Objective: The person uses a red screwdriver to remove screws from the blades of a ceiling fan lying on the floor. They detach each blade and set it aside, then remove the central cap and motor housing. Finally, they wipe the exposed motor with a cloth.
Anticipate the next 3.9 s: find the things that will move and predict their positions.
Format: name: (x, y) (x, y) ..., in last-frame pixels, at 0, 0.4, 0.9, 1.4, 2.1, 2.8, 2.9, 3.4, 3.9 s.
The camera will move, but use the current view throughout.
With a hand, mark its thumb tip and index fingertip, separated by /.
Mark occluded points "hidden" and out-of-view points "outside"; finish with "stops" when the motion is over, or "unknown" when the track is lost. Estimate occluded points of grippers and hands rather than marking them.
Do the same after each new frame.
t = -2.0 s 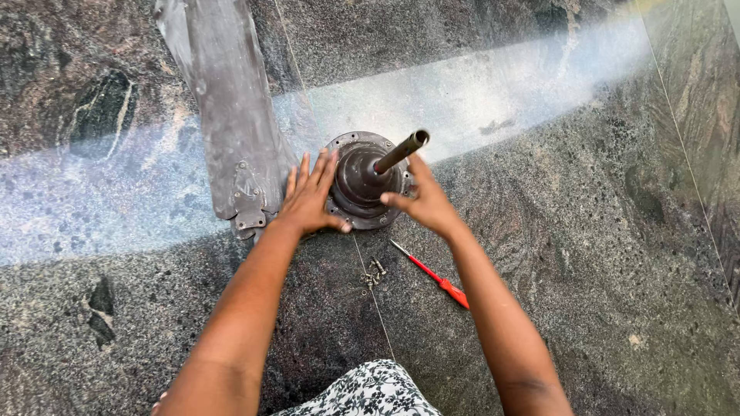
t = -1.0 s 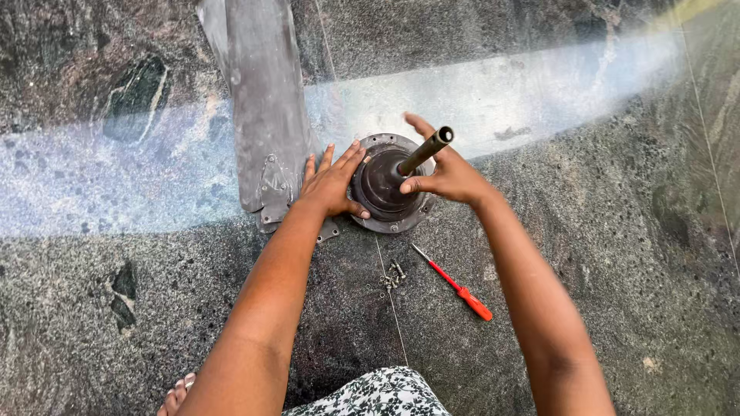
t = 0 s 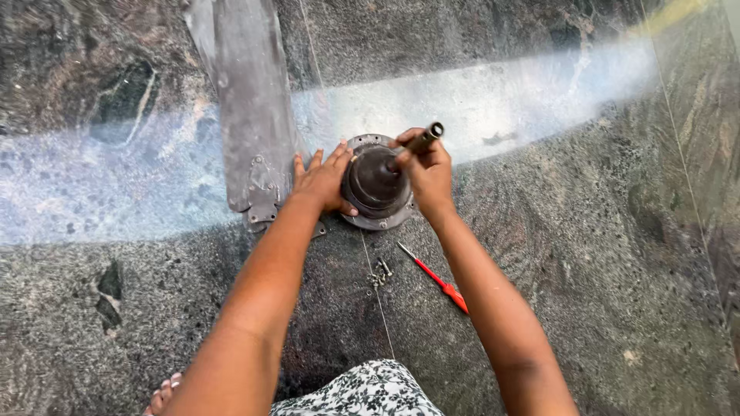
dark cone-shaped fan cap: (377, 179) (383, 183) (401, 178) (400, 180) (398, 185) (394, 183) (392, 186) (399, 184) (391, 189)
left hand: (354, 220)/(350, 150) (386, 212)/(389, 149) (423, 198)/(388, 160) (411, 202)/(418, 167) (402, 212)/(419, 175) (413, 203)/(393, 162) (400, 211)/(402, 154) (417, 198)/(411, 166) (397, 213)/(412, 155)
right hand: (394, 149)/(402, 138) (414, 120)/(409, 157) (452, 117)/(444, 154) (437, 128)/(435, 164) (418, 147)/(430, 176) (408, 151)/(417, 180) (398, 166)/(406, 187) (435, 139)/(432, 172) (395, 166)/(408, 187)

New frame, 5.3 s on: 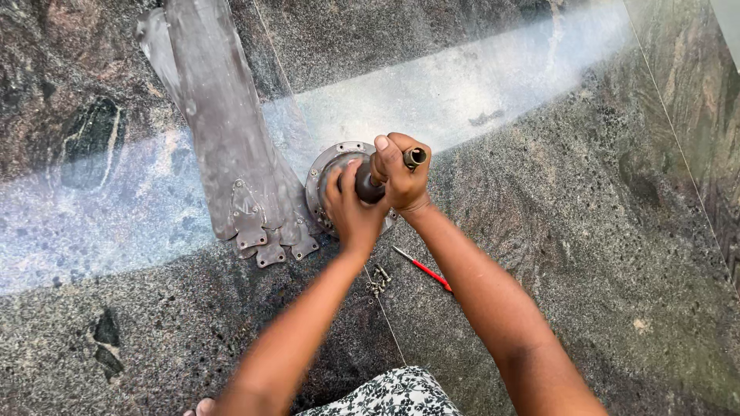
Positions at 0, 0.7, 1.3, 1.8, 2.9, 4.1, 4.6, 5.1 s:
ceiling fan motor with downrod: (351, 191) (348, 196) (335, 201) (352, 208) (446, 244) (463, 214) stops
dark cone-shaped fan cap: (368, 183) (369, 186) (394, 164) (472, 177) (528, 215) stops
red screwdriver: (428, 272) (428, 272) (428, 272) (428, 272) (428, 272) (443, 297) (400, 296) (400, 292)
left hand: (396, 191)/(361, 160) (387, 209)/(381, 167) (422, 176)/(392, 126) (388, 190)/(382, 178) (509, 235)/(488, 240) (329, 285)/(350, 269) (314, 286)/(316, 272) (337, 305)/(316, 261)
right hand: (383, 140)/(396, 168) (388, 150)/(401, 178) (388, 213)/(422, 133) (488, 188)/(504, 172) (473, 319)/(470, 309) (464, 327)/(465, 311) (426, 327)/(428, 311) (422, 320)/(425, 305)

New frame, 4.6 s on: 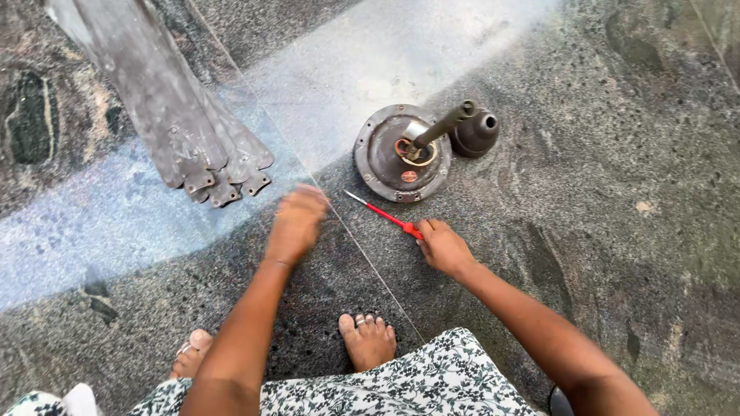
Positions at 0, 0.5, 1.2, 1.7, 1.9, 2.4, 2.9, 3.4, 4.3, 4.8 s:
red screwdriver: (392, 218) (388, 211) (411, 179) stops
pale plastic water jug: (560, 403) (560, 403) (560, 403) (560, 403) (619, 341) (606, 331) (640, 272) stops
patterned cleaning cloth: hidden hidden hidden hidden hidden hidden (560, 250) (572, 252) (593, 251) (576, 254)
left hand: (311, 218)/(313, 207) (330, 230)/(306, 191) (405, 190)/(401, 156) (578, 154)/(566, 124) (571, 209)/(562, 183) (546, 256)/(538, 237) (548, 237)/(550, 219) (551, 241)/(554, 235) (573, 219)/(582, 235) (572, 226)/(569, 236)
right hand: (419, 243)/(419, 227) (413, 236)/(415, 222) (496, 206)/(498, 189) (674, 337)/(676, 336) (582, 330)/(601, 329) (545, 314)/(548, 306) (564, 246)/(568, 236) (574, 256)/(589, 248) (629, 262)/(629, 253) (587, 264)/(590, 247)

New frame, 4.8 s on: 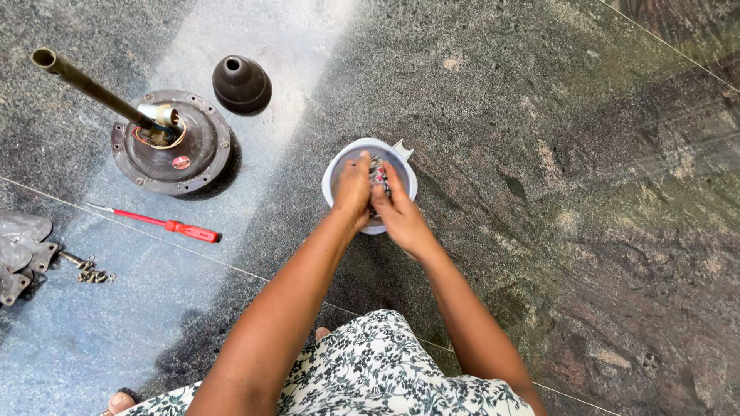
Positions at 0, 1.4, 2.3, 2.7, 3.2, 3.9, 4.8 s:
pale plastic water jug: (369, 185) (369, 185) (369, 185) (369, 185) (369, 185) (369, 185) (371, 212)
left hand: (362, 150)/(373, 159) (379, 164)/(369, 167) (369, 184)/(365, 175) (379, 190)/(390, 151) (376, 177)/(373, 173) (366, 182)/(365, 182) (358, 200)/(349, 174)
right hand: (377, 186)/(383, 162) (369, 187)/(372, 163) (380, 188)/(383, 167) (388, 196)/(391, 180) (369, 199)/(372, 184) (370, 189)/(367, 172) (360, 177)/(366, 155)

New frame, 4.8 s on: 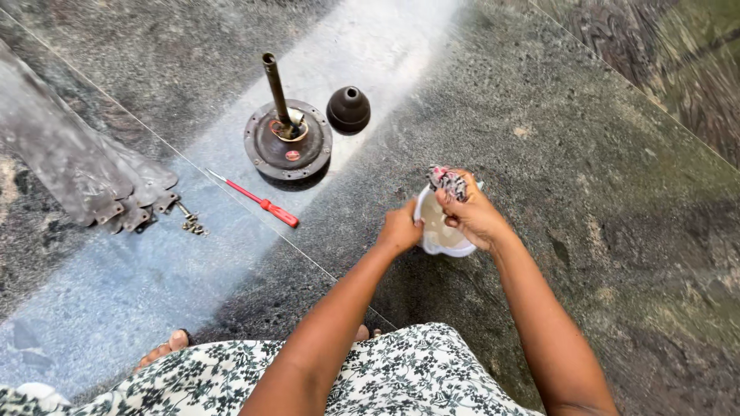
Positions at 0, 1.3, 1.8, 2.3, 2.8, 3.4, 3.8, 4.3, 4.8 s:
ceiling fan motor with downrod: (288, 139) (288, 139) (288, 139) (288, 139) (288, 139) (288, 139) (298, 130) stops
pale plastic water jug: (447, 222) (464, 197) stops
patterned cleaning cloth: (447, 185) (311, 105) (312, 47) (297, 104) (314, 93) (377, 70) (308, 133) (319, 129) (347, 129)
left hand: (423, 217)/(419, 194) (241, 89)/(236, 86) (315, 60)/(299, 45) (274, 94)/(275, 96) (295, 91)/(305, 89) (325, 75)/(293, 39) (314, 41)/(309, 65) (322, 47)/(319, 67) (333, 37)/(336, 48)
right hand: (441, 192)/(446, 176) (376, 68)/(382, 57) (320, 86)/(318, 73) (338, 105)/(338, 97) (306, 116)/(327, 70) (384, 58)/(385, 55) (314, 117)/(312, 105) (313, 106)/(319, 97) (341, 111)/(349, 99)

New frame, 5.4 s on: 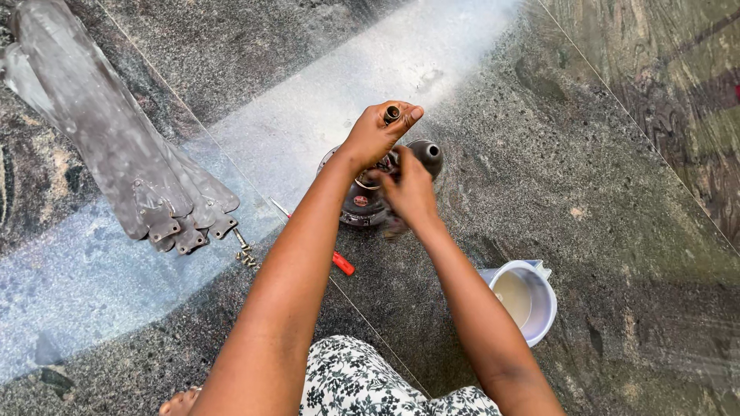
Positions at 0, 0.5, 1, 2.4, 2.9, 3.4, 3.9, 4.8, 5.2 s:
patterned cleaning cloth: (388, 185) (389, 173) (388, 204) (407, 192) (397, 203) (388, 156) (394, 180) (391, 151) (396, 203)
left hand: (422, 115)/(415, 119) (414, 119)/(412, 129) (410, 142)/(413, 143) (388, 148)/(377, 156) (386, 145)/(372, 152) (395, 162)/(361, 129) (324, 269)/(316, 255) (382, 213)/(342, 165) (376, 211)/(336, 169)
right hand: (377, 174)/(394, 159) (381, 170)/(383, 158) (372, 177)/(374, 159) (425, 177)/(428, 149) (406, 224)/(400, 194) (396, 185)/(389, 165) (398, 183)/(391, 162) (409, 179)/(396, 162) (399, 224)/(398, 206)

